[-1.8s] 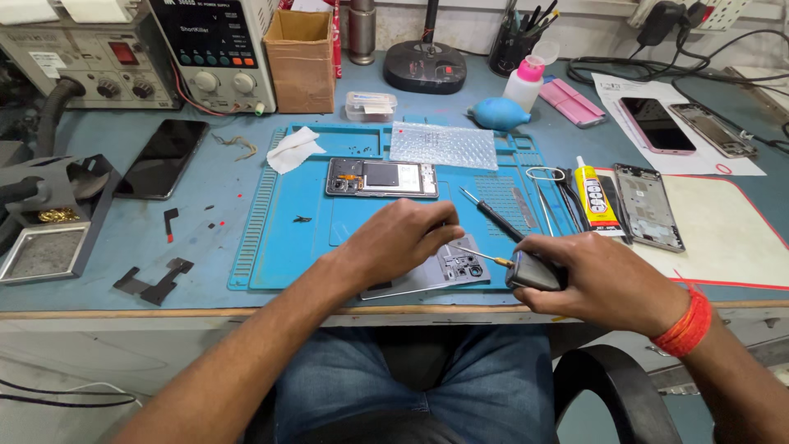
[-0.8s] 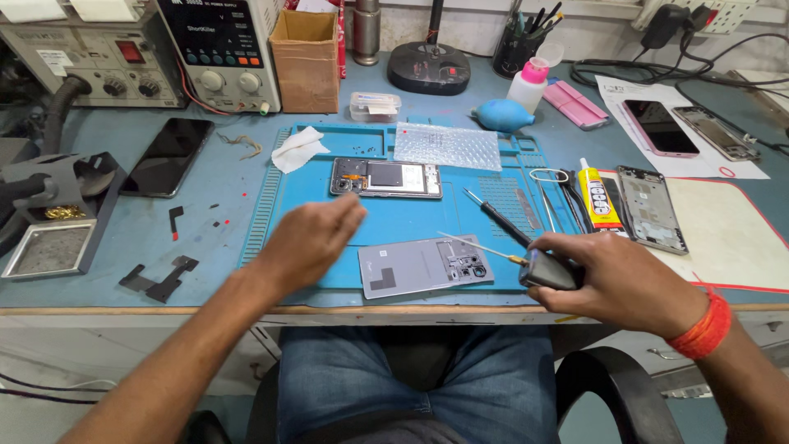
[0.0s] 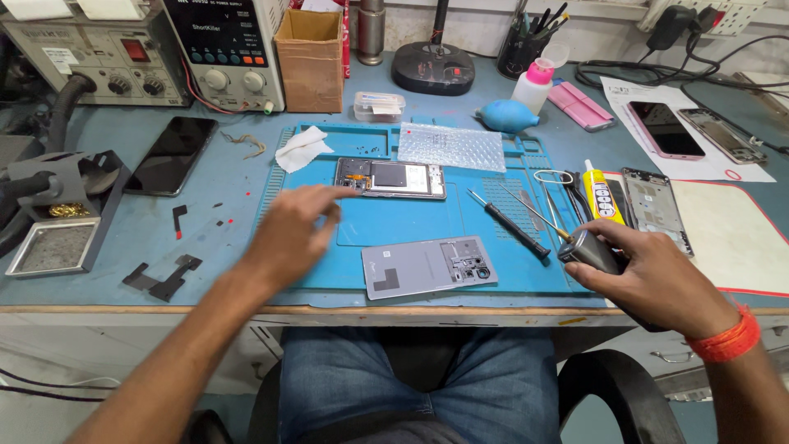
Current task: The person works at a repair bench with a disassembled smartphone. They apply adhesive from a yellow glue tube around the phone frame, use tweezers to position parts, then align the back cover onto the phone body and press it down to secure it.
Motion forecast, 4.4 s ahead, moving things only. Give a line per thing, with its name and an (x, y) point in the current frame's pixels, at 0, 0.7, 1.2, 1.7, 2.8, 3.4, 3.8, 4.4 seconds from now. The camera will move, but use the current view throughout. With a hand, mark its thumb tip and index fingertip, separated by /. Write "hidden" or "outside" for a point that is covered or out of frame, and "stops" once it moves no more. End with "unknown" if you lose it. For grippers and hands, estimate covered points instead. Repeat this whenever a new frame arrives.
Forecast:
dark rotary glue remover tool with thin metal tip: (599, 257) (607, 246) (571, 221) (554, 208) stops
grey phone back cover: (429, 268) (430, 247) (388, 219) (407, 238) (413, 239) stops
blue rubber air blower: (507, 116) (507, 116) (507, 116) (507, 116) (538, 118) (484, 167) (480, 182) (484, 164)
left hand: (337, 216)/(353, 198) (407, 259)/(405, 228) (373, 228)/(376, 190) (396, 246)/(394, 199) (403, 241)/(404, 207) stops
right hand: (566, 268)/(582, 239) (569, 246)/(593, 223) (537, 216)/(561, 197) (516, 148)/(527, 101) (566, 87)/(517, 107) (467, 179)/(484, 149) (459, 198)/(471, 159) (465, 179)/(483, 143)

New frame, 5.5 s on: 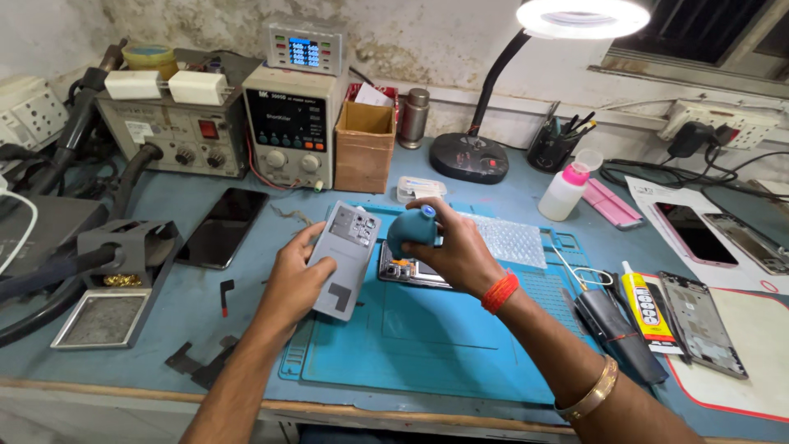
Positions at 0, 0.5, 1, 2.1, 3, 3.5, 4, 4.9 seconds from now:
grey phone back cover: (343, 260) (341, 261) (342, 260) (337, 251) (339, 250) (344, 248) (366, 265) (425, 267)
blue rubber air blower: (412, 231) (410, 235) (497, 221) hidden hidden (519, 268) stops
opened smartphone body: (423, 270) (423, 270) (423, 270) (432, 267) (430, 255) (460, 321) (472, 346) (476, 343)
yellow glue tube: (646, 308) (646, 308) (646, 308) (646, 308) (646, 308) (646, 308) (646, 308) (669, 282)
left hand: (332, 261)/(332, 225) (330, 263)/(326, 226) (329, 263)/(325, 224) (326, 256)/(321, 214) (326, 255)/(323, 214) (333, 255)/(331, 214) (356, 269)/(357, 232) (413, 246)/(416, 219)
right hand: (406, 250)/(411, 211) (405, 241)/(411, 214) (491, 243)/(500, 198) (442, 302)/(436, 244) (453, 274)/(439, 254) (497, 337)/(485, 311) (497, 377)/(484, 336) (664, 280)/(666, 268)

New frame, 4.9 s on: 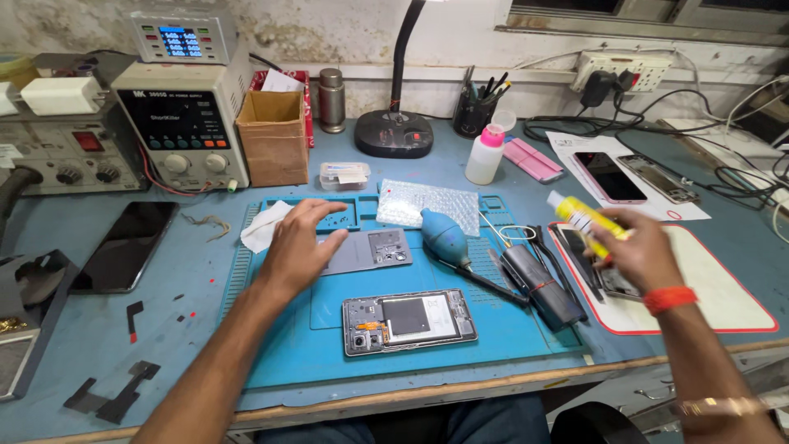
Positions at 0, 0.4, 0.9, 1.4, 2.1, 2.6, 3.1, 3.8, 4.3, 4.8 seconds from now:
yellow glue tube: (592, 226) (468, 335) (447, 356) (452, 368) (440, 357) (437, 345) (440, 312) (447, 318) (447, 323) (444, 324)
left hand: (347, 233)/(347, 204) (429, 377)/(430, 329) (423, 396)/(417, 357) (412, 401)/(407, 355) (395, 368)/(391, 358) (376, 356)/(375, 379) (348, 327)/(349, 335) (331, 325)/(335, 308) stops
right hand: (588, 225)/(591, 213) (496, 321)/(484, 298) (506, 326)/(458, 299) (475, 374)/(453, 354) (461, 366)/(451, 335) (453, 350)/(443, 321) (453, 315)/(443, 294) (457, 321)/(452, 297) (456, 328)/(451, 300) (454, 329)/(449, 299)

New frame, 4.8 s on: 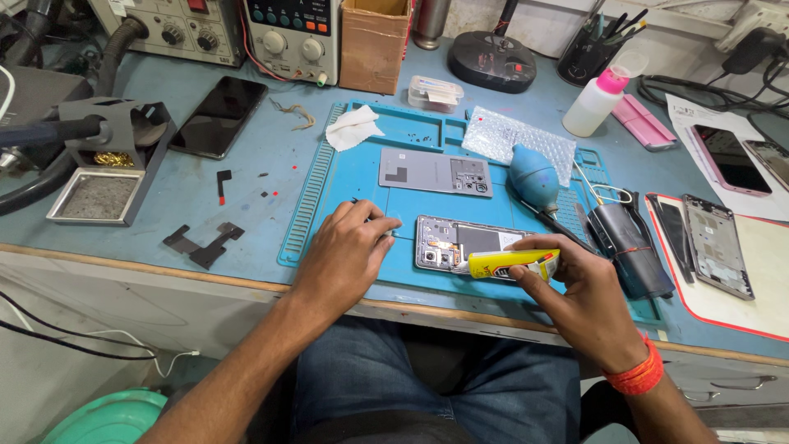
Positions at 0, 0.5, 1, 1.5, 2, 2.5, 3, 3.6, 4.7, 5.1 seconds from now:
yellow glue tube: (512, 264) (510, 263) (505, 263) (496, 260) (490, 259) (482, 257) (486, 259) (480, 251) (477, 245) (477, 240)
right hand: (513, 274)/(515, 245) (511, 274)/(512, 245) (508, 271)/(510, 245) (498, 270)/(500, 243) (492, 267)/(492, 241) (485, 265)/(486, 240) (486, 267)/(487, 241) (482, 259)/(484, 233) (481, 252)/(484, 228) (480, 249)/(483, 225)

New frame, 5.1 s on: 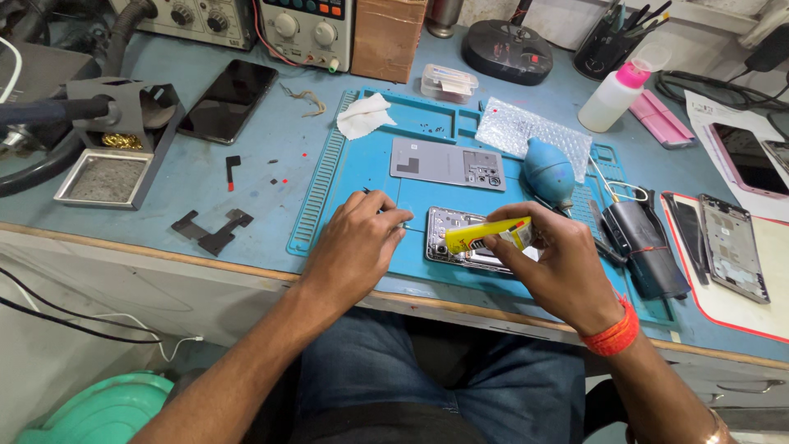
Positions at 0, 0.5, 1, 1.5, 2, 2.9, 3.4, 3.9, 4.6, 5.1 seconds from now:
yellow glue tube: (487, 234) (486, 227) (486, 221) (485, 217) (485, 213) (484, 205) (484, 200) (484, 194) stops
right hand: (490, 243)/(494, 219) (489, 234)/(493, 211) (487, 226)/(491, 202) (486, 223)/(490, 199) (484, 219)/(487, 197) (481, 210)/(486, 189) (480, 204)/(485, 183) (481, 199)/(486, 178) stops

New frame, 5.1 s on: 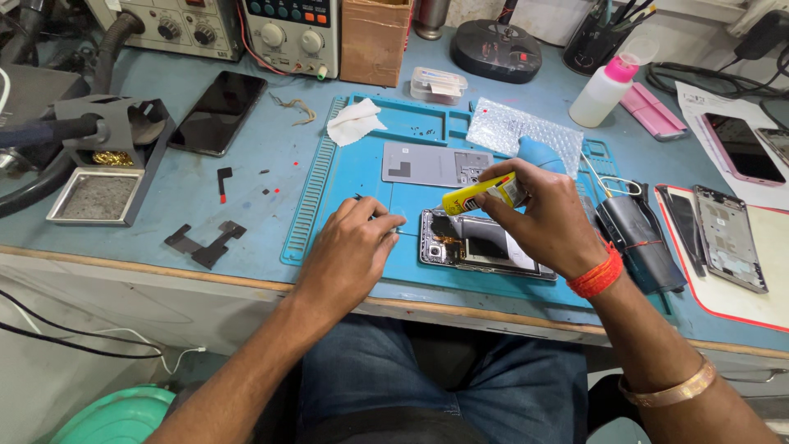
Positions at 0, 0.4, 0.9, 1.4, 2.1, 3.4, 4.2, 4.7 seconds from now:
yellow glue tube: (481, 195) (486, 195) (493, 196) (502, 199) (513, 202) (528, 204) (541, 206) (547, 207)
right hand: (477, 199)/(482, 177) (483, 199)/(489, 177) (490, 201)/(497, 178) (499, 203)/(507, 182) (512, 205)/(520, 185) (528, 206)/(535, 188) (543, 209)/(550, 191) (548, 211)/(554, 191)

